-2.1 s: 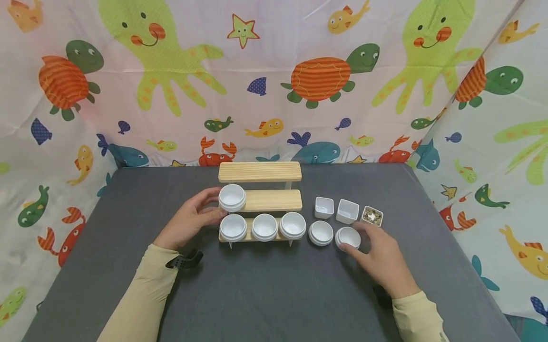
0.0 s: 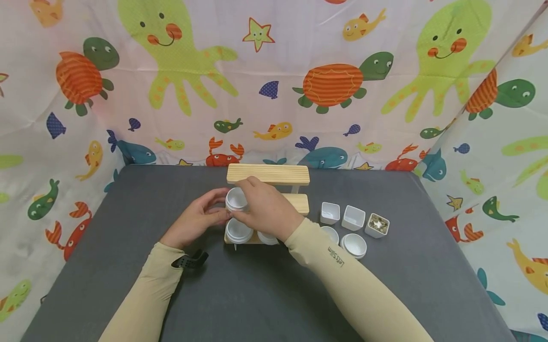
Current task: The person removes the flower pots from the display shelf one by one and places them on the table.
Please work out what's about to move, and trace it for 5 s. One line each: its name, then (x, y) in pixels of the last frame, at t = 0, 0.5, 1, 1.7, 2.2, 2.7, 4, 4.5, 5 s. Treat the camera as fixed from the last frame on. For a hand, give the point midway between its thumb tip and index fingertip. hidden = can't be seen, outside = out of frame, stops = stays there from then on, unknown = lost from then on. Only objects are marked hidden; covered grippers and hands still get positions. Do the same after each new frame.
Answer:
round white flower pot: (237, 199) (242, 196) (280, 201) (349, 215) (376, 237) (384, 250) (381, 254) stops
right hand: (236, 201) (240, 199) (277, 201) (345, 214) (373, 233) (380, 247) (378, 251) (378, 250) (342, 232)

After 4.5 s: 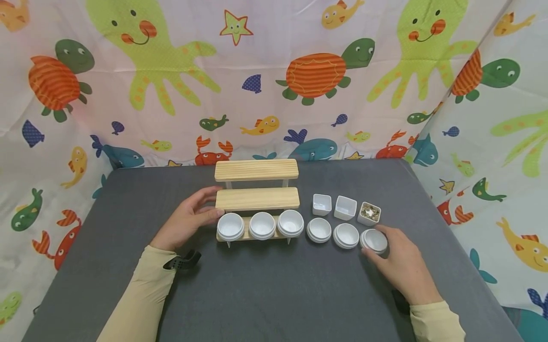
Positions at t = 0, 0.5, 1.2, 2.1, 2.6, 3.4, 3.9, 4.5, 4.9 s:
round white flower pot: (290, 223) (290, 223) (290, 223) (289, 223) (302, 230) (315, 254) (316, 260) stops
right hand: (371, 238) (334, 223) (291, 220) (290, 222) (301, 229) (314, 252) (316, 257) stops

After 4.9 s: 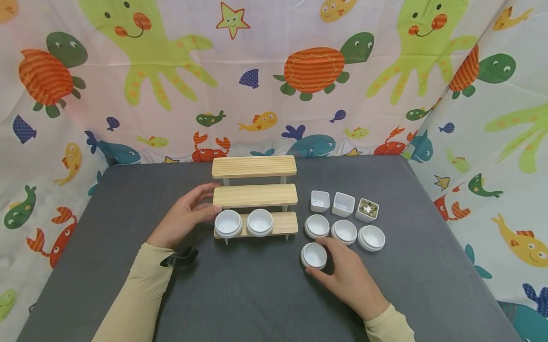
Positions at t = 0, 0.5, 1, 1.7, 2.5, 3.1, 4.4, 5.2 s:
round white flower pot: (260, 222) (260, 222) (260, 222) (261, 222) (261, 222) (287, 231) (346, 253) (343, 260)
right hand: (314, 253) (311, 245) (271, 228) (259, 222) (258, 220) (284, 229) (345, 250) (342, 257)

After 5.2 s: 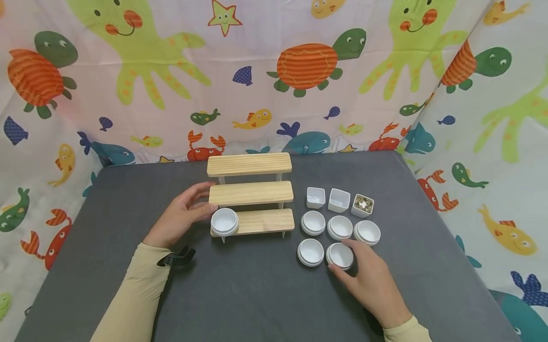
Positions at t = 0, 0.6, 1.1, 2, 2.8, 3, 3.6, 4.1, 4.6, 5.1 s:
round white flower pot: (224, 221) (224, 221) (224, 221) (224, 221) (224, 221) (225, 222) (225, 225) (227, 225) (251, 227) (299, 226)
right hand: (338, 252) (338, 253) (336, 257) (293, 231) (225, 224) (223, 225) (223, 227) (225, 226) (249, 231) (298, 229)

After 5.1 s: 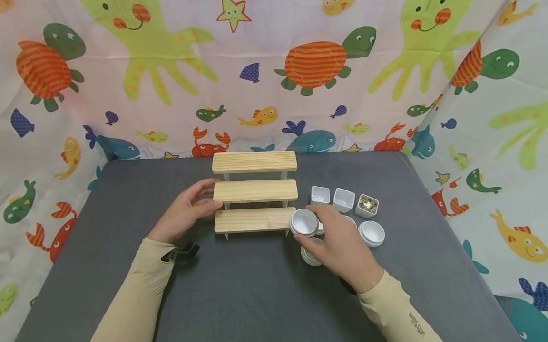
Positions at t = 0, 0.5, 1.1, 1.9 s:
round white flower pot: (304, 222) (348, 233) (375, 256) (372, 261)
right hand: (303, 222) (347, 233) (373, 254) (372, 260)

